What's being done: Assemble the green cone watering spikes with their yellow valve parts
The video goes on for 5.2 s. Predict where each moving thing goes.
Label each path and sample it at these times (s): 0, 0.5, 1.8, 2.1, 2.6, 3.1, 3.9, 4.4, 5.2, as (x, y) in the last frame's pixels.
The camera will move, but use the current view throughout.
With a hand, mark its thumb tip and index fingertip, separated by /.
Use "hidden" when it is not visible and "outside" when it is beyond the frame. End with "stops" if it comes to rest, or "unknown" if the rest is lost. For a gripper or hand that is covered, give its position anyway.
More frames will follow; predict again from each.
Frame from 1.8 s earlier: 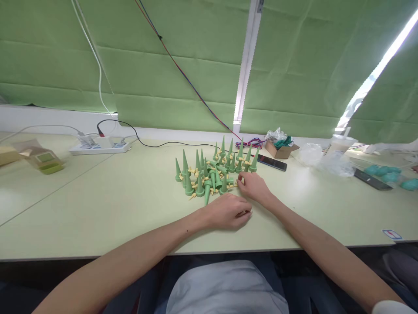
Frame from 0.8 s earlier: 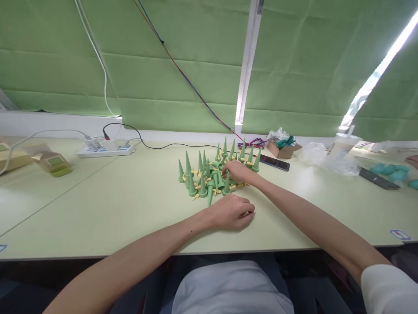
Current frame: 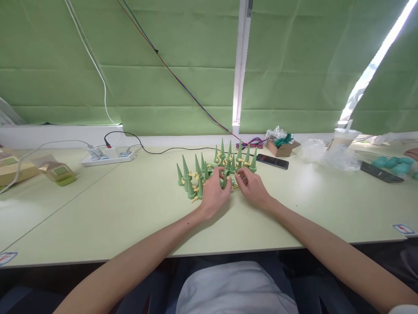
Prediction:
left hand: (231, 179)/(226, 172) (234, 182)/(233, 187) (229, 174)/(228, 176) stops
right hand: (237, 176)/(237, 177) (237, 175)/(240, 176) (237, 177)/(236, 179) (234, 180)/(233, 181) (235, 178)/(243, 188) (235, 180)/(238, 187) (235, 180)/(240, 188) (234, 180)/(234, 183) (233, 182)/(233, 181)

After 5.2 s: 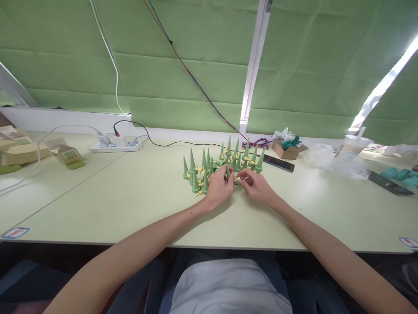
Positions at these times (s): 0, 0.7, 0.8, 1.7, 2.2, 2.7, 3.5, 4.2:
green cone watering spike: (229, 174) (229, 174) (228, 174) (229, 176) (231, 179) (231, 177) (239, 179) (234, 180)
small yellow valve: (237, 179) (238, 180) (237, 181) (237, 183) (238, 181) (248, 180) hidden hidden
left hand: (234, 174)/(234, 176) (234, 175)/(234, 177) (233, 175)/(233, 176) (234, 178)/(234, 180) (236, 178)/(236, 180) (238, 176)/(236, 181) (245, 192)/(247, 181) (253, 214)/(248, 220)
right hand: (238, 180)/(238, 179) (238, 179)/(243, 186) (237, 181)/(238, 184) (237, 183)/(245, 193) (238, 180)/(245, 193) (247, 170)/(251, 183) (240, 182)/(242, 186) (251, 163)/(251, 167)

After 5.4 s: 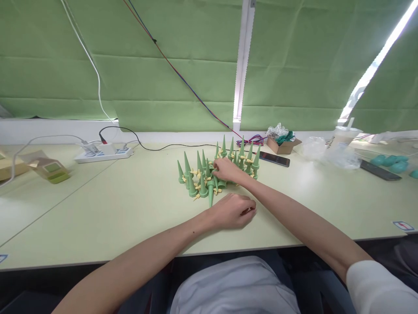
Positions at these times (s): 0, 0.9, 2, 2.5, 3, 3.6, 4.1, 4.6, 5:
green cone spike with yellow valve: hidden (216, 177) (239, 170) (236, 180) (231, 182) (243, 180) (239, 180) stops
left hand: (252, 211)/(248, 218) (253, 211)/(246, 218) (254, 213)/(247, 220) (245, 193)/(240, 203) (244, 199)/(239, 207) (241, 196)/(236, 200) (243, 187)/(240, 187) (241, 189)/(238, 192) (239, 186)/(237, 190)
right hand: (214, 172)/(214, 171) (217, 168)/(215, 169) (239, 174)/(238, 176) (238, 177)/(239, 180) (240, 185)/(235, 190) (248, 185)/(235, 180) (246, 178)/(242, 181) (248, 184)/(246, 183) (245, 183)/(242, 183)

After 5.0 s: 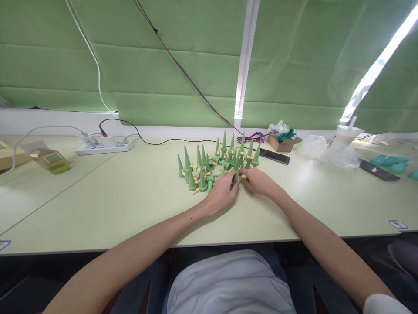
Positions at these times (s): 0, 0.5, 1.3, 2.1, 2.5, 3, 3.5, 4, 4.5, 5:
green cone spike with yellow valve: (236, 177) (242, 179) (233, 174) (228, 171) (228, 170) (225, 169) (224, 170) (226, 171) (228, 169) (230, 169)
left hand: (238, 181)/(236, 185) (243, 186)/(240, 190) (238, 175)/(233, 182) (230, 167)/(226, 173) (233, 165)/(224, 173) (231, 164)/(221, 173) (229, 164)/(218, 172) (231, 165)/(227, 173) (232, 164)/(230, 170) (236, 167)/(235, 172)
right hand: (243, 179)/(241, 179) (245, 179)/(243, 181) (242, 174)/(242, 176) (237, 172)/(240, 175) (237, 171)/(239, 175) (236, 176)/(239, 179) (235, 180)/(238, 182) (235, 179)/(238, 181) (233, 171)/(234, 171) (236, 170)/(237, 178)

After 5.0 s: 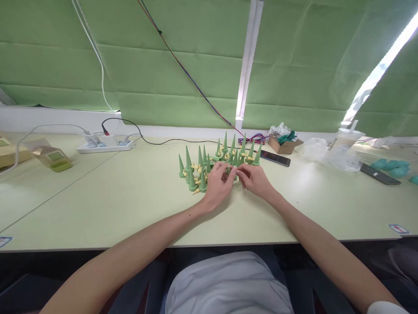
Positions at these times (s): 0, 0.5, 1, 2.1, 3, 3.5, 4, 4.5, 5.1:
green cone spike with yellow valve: (231, 170) (235, 169) (235, 169) (236, 167) (234, 166) (237, 168) (238, 168) (243, 164) (243, 174)
left hand: (237, 168)/(236, 173) (235, 167)/(238, 162) (230, 163)/(232, 176) (239, 174)/(236, 174) (240, 169)/(237, 179) (242, 174)/(237, 180) (239, 175)/(240, 174) (239, 161)/(237, 163) (240, 166)/(236, 176)
right hand: (237, 171)/(238, 179) (238, 164)/(245, 178) (239, 159)/(245, 169) (243, 165)/(249, 179) (243, 166)/(246, 175) (242, 166)/(251, 179) (242, 165)/(250, 178) (250, 159)/(253, 172) (246, 163)/(249, 174)

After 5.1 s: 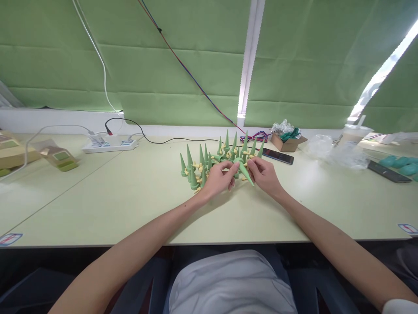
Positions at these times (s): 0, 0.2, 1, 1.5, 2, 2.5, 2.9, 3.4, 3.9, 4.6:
green cone spike with yellow valve: (245, 172) (240, 173) (241, 162) (242, 161) (239, 165) (237, 170) (239, 169) (242, 169) (239, 169) (244, 182)
left hand: (242, 164)/(238, 174) (243, 163)/(238, 170) (241, 167)/(241, 160) (241, 169)/(238, 168) (241, 170)/(243, 184) (234, 162)/(239, 179) (243, 172)/(242, 181) (243, 175)/(245, 168) (237, 166)/(238, 181) (246, 174)/(241, 182)

